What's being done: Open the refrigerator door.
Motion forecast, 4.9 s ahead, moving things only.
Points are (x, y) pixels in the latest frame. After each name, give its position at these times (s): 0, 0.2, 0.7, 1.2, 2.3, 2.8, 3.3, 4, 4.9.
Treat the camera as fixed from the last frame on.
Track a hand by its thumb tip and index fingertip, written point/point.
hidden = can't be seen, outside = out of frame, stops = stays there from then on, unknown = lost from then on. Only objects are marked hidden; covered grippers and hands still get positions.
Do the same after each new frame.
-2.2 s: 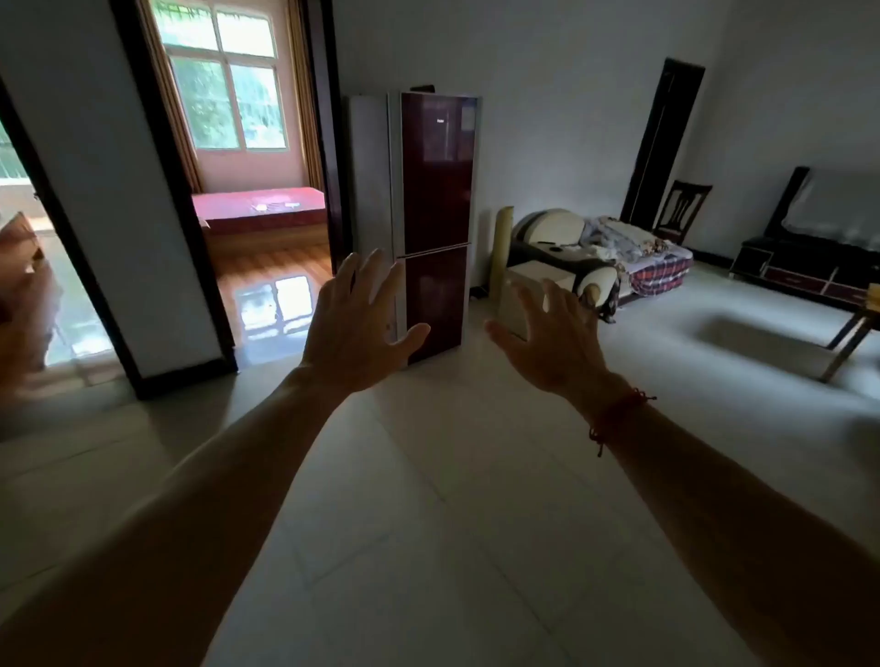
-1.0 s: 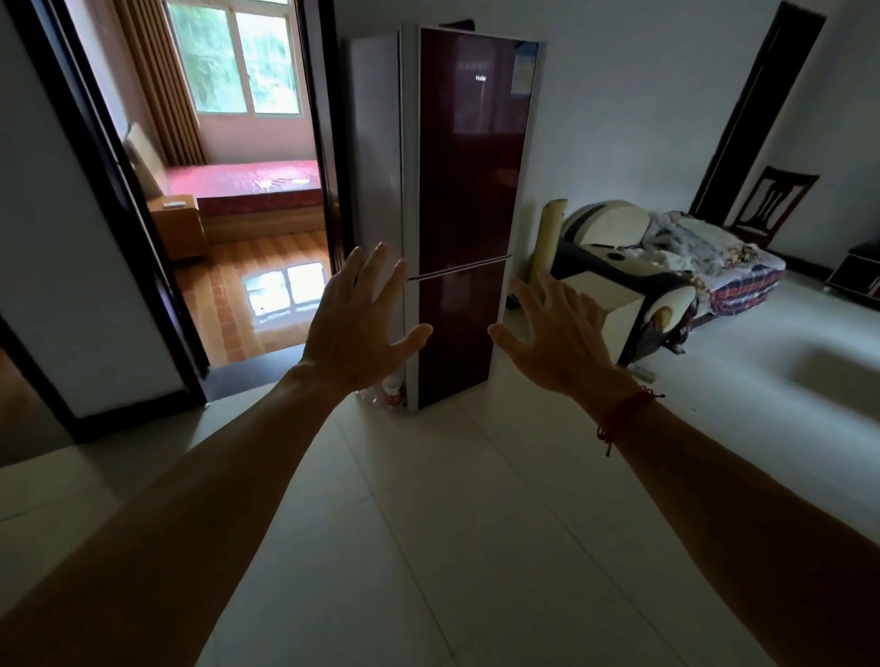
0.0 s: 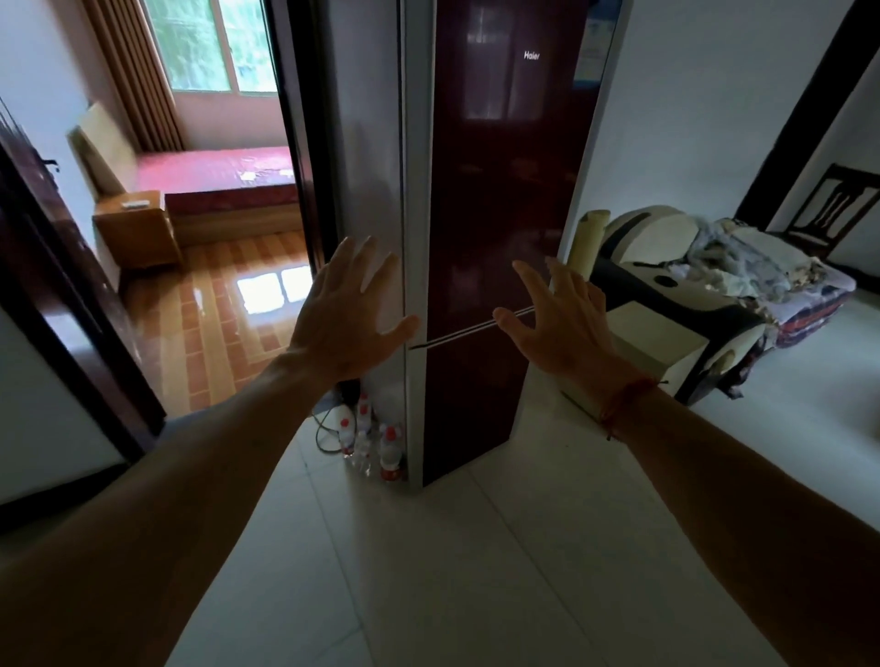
maroon upper refrigerator door: (506, 158) (506, 158) (506, 158) (506, 158) (509, 143) (509, 141) (515, 146) (572, 176) (633, 166)
left hand: (417, 315)/(387, 255) (414, 276)/(388, 229) (407, 226)/(392, 191) (417, 199)/(398, 161) (417, 133)/(406, 106) (418, 136)/(408, 109) (462, 165)/(451, 136) (492, 214)/(501, 195) (608, 217)/(608, 225)
right hand: (499, 308)/(521, 258) (477, 280)/(495, 236) (449, 230)/(466, 199) (451, 199)/(471, 167) (391, 181)/(451, 137) (393, 178)/(452, 143) (443, 205)/(497, 146) (544, 225)/(579, 185) (684, 244)/(724, 215)

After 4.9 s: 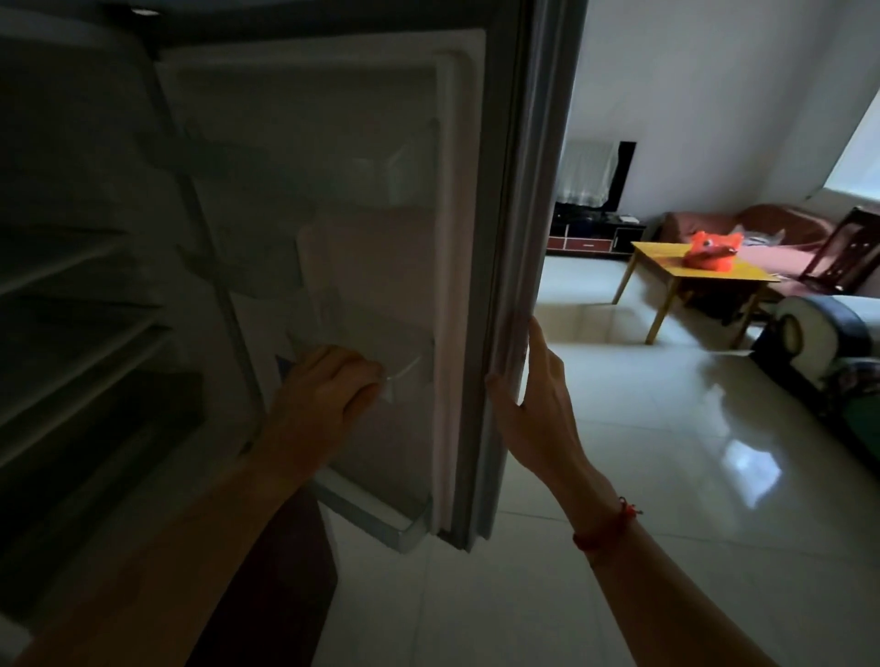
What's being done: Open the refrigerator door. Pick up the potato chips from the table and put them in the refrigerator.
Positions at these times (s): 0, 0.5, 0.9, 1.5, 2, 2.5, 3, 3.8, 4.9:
maroon upper refrigerator door: (360, 275) (377, 235) (376, 227) (380, 216) (381, 212) (376, 224) stops
left hand: (378, 375)/(375, 373) (442, 333)/(446, 330) (465, 309)/(469, 303) (459, 299)/(479, 272) (469, 300)/(474, 268) (420, 294)/(404, 260) (249, 310)/(197, 267) (128, 369)/(54, 303) (605, 398)/(570, 326)
right hand: (496, 369)/(521, 317) (506, 311)/(533, 266) (506, 277)/(526, 242) (502, 247)/(509, 236) (500, 242)/(515, 237) (444, 252)/(476, 218) (299, 291)/(322, 230) (235, 330)/(249, 254) (694, 414)/(753, 335)

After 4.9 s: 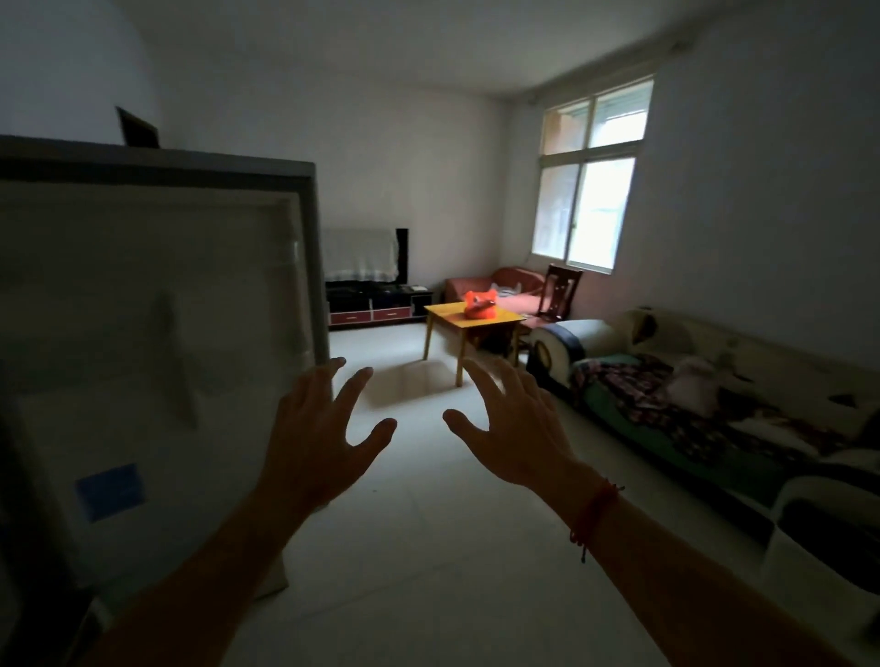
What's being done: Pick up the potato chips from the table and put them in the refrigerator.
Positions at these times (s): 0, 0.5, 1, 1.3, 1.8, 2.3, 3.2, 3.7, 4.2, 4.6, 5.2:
left hand: (394, 414)/(367, 376) (525, 413)/(495, 371) (535, 396)/(507, 365) (509, 363)/(487, 336) (507, 318)/(493, 305) (510, 297)/(499, 288) (494, 272)/(486, 270) (498, 267)/(489, 266) (493, 265)/(486, 264) (484, 263)/(478, 261) (483, 265)/(476, 267)
right hand: (449, 410)/(468, 356) (584, 404)/(602, 358) (577, 383)/(590, 347) (541, 358)/(553, 329) (530, 321)/(541, 301) (528, 296)/(534, 283) (504, 276)/(509, 269) (508, 271)/(512, 264) (503, 270)/(506, 264) (494, 267)/(497, 262) (490, 270)/(492, 267)

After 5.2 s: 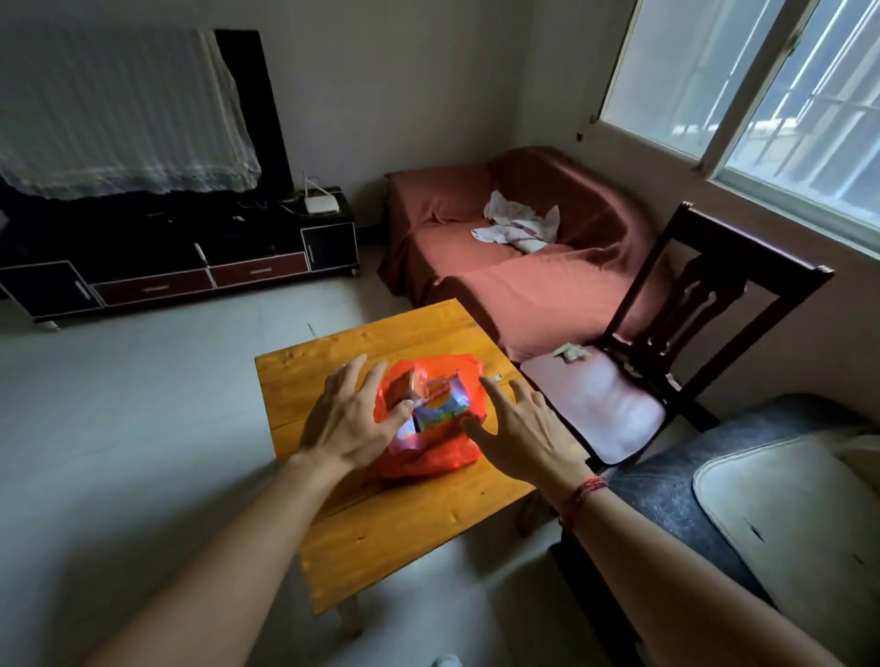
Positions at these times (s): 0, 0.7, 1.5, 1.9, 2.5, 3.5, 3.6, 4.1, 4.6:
blue Lay's potato chip bag: (435, 410) (435, 410) (435, 410) (439, 406) (437, 407) (417, 402) (412, 393) (383, 287) (361, 158)
left hand: (410, 401)/(382, 361) (420, 351)/(400, 334) (429, 377)/(418, 361) (424, 390)/(429, 376) (419, 392)/(421, 378) (409, 365)/(396, 369) (408, 350)/(384, 364) (371, 266)/(366, 276) (341, 146)/(328, 124)
right hand: (464, 416)/(481, 370) (441, 369)/(456, 340) (431, 382)/(438, 357) (444, 390)/(454, 378) (442, 392)/(448, 384) (429, 387)/(424, 396) (424, 380)/(418, 386) (397, 283)/(395, 274) (384, 144)/(387, 124)

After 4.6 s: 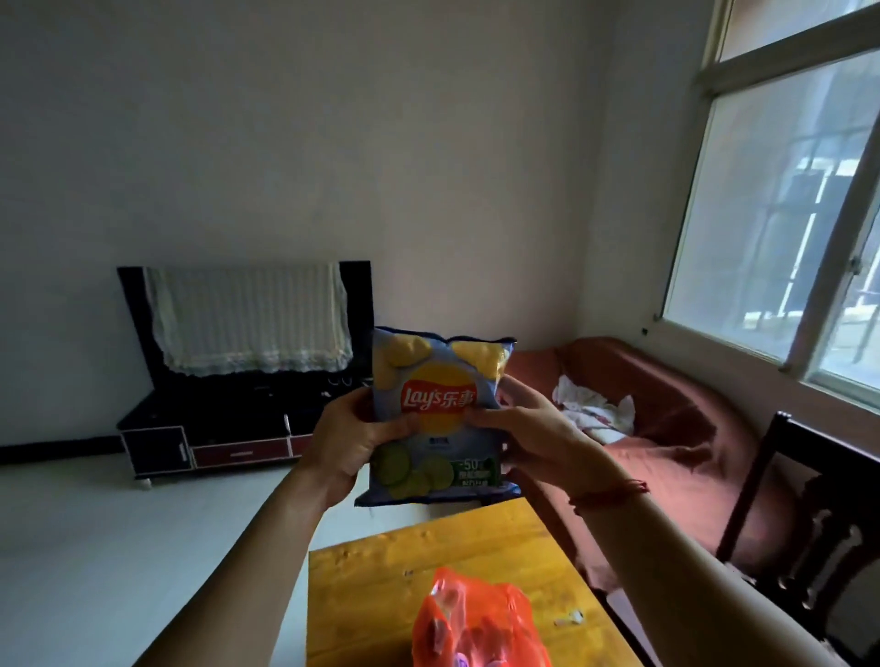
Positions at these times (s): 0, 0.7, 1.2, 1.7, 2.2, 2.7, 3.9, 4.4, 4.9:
blue Lay's potato chip bag: (439, 418) (255, 464) outside hidden hidden hidden hidden hidden hidden
left hand: (423, 424)/(414, 394) (214, 491)/(204, 449) outside unknown
right hand: (459, 419)/(463, 390) (282, 453)/(275, 441) outside unknown

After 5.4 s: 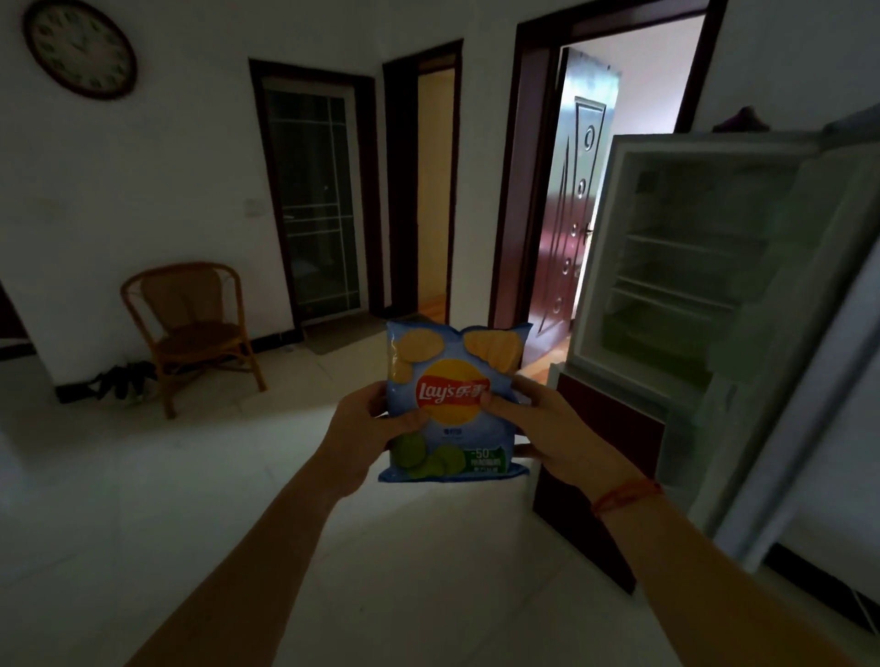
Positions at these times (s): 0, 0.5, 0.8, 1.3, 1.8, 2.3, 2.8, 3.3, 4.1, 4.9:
blue Lay's potato chip bag: (452, 403) (441, 324) (465, 295) (548, 274) (629, 280) (663, 299) (678, 312) (690, 308) (757, 291) (762, 315)
left hand: (422, 415)/(416, 387) (421, 329)/(421, 317) (447, 299)/(450, 290) (536, 273)/(538, 270) (615, 281)/(625, 275) (652, 296)/(665, 293) (668, 311)/(688, 303) (678, 302)/(710, 301) (749, 286)/(771, 273) (764, 298)/(771, 304)
right hand: (483, 392)/(478, 375) (458, 325)/(458, 314) (478, 295)/(481, 285) (561, 278)/(564, 269) (639, 283)/(646, 276) (664, 301)/(687, 302) (669, 312)/(700, 314) (683, 309)/(708, 308) (762, 287)/(784, 293) (771, 303)/(786, 327)

